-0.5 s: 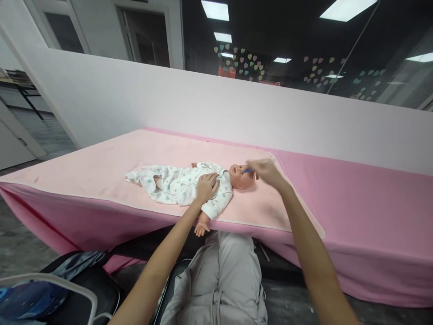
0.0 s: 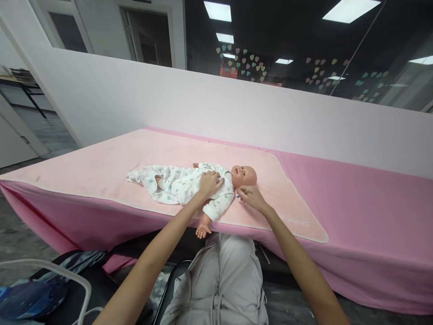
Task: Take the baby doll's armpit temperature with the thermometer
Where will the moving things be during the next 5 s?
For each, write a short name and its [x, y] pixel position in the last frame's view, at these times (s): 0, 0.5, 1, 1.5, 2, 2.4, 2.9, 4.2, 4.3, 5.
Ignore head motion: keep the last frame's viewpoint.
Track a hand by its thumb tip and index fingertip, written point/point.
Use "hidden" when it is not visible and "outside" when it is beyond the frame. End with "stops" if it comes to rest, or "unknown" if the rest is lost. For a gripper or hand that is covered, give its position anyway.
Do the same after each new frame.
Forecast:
left hand: [223, 177]/[220, 178] [224, 177]/[223, 175] [221, 174]/[223, 173] [221, 171]/[222, 170] [219, 168]/[221, 169] [207, 166]/[209, 171] [210, 180]/[209, 178] [210, 180]/[210, 175] [210, 179]/[210, 175] [212, 180]/[207, 178]
right hand: [240, 186]/[242, 192] [235, 182]/[227, 180] [224, 177]/[219, 171] [223, 174]/[218, 171] [224, 175]/[219, 172] [225, 176]/[219, 174] [224, 176]/[218, 174] [215, 178]/[216, 180] stops

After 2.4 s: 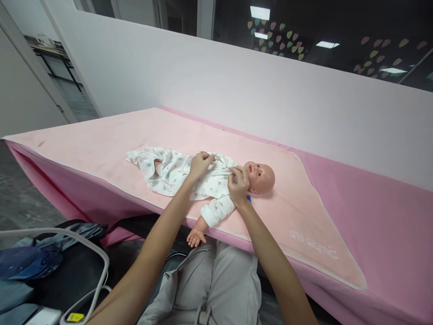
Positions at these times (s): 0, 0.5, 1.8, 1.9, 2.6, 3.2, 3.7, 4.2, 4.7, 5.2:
left hand: [215, 157]/[216, 163] [215, 175]/[215, 173] [216, 175]/[217, 169] [216, 175]/[217, 169] [217, 176]/[212, 173] [213, 173]/[214, 168] [198, 178]/[199, 177] [200, 180]/[200, 176] [200, 179]/[199, 176] [198, 176]/[198, 177]
right hand: [235, 173]/[228, 170] [233, 174]/[226, 170] [223, 174]/[223, 177] stops

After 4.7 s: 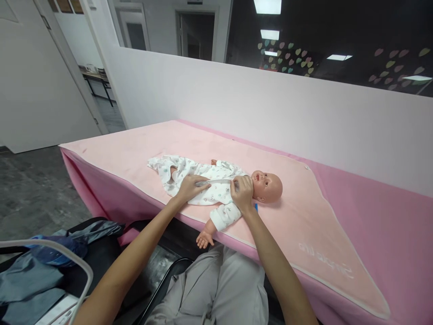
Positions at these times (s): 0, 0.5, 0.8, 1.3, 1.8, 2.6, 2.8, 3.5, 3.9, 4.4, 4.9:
glass thermometer with blue end: [256, 208] [256, 208] [256, 208] [258, 213] [260, 219] hidden hidden hidden hidden hidden hidden
left hand: [210, 184]/[209, 182] [209, 181]/[208, 182] [209, 181]/[206, 182] [223, 165]/[221, 170] [237, 181]/[239, 178] [235, 167]/[235, 169] [223, 153]/[226, 159] [230, 167]/[227, 170] stops
right hand: [233, 181]/[233, 185] [233, 181]/[233, 185] [233, 182]/[233, 185] [260, 199]/[258, 201] [265, 235]/[266, 239] [240, 169]/[238, 168] [240, 173]/[237, 175] [265, 171]/[261, 172] [279, 174]/[269, 175] [283, 175]/[266, 176] [282, 177]/[265, 177]

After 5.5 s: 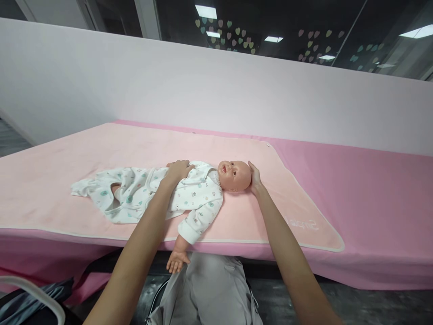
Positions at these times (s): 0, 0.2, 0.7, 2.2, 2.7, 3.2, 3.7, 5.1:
left hand: [193, 165]/[189, 169] [193, 166]/[189, 169] [193, 166]/[189, 169] [192, 165]/[190, 168] [202, 177]/[207, 170] [192, 158]/[189, 168] [191, 157]/[184, 169] [188, 158]/[189, 152]
right hand: [250, 161]/[236, 165] [251, 160]/[239, 163] [248, 160]/[236, 164] [247, 161]/[237, 164] [245, 161]/[238, 164] [194, 168]/[200, 168] [205, 163]/[202, 162] [219, 153]/[212, 148]

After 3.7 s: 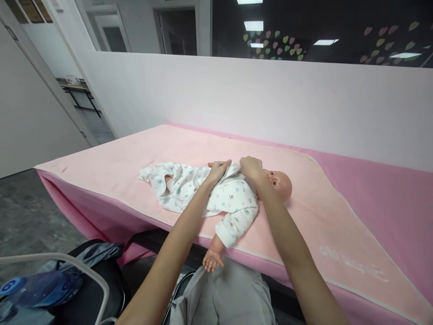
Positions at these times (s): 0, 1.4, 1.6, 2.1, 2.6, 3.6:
left hand: [232, 160]/[224, 171] [231, 161]/[232, 156] [228, 159]/[228, 155] [225, 159]/[225, 155] [224, 156]/[224, 157] [224, 155]/[224, 156]
right hand: [244, 169]/[241, 167] [265, 161]/[257, 155] [260, 162]/[255, 157] [262, 160]/[256, 148] [262, 159]/[256, 150] [261, 154]/[253, 147]

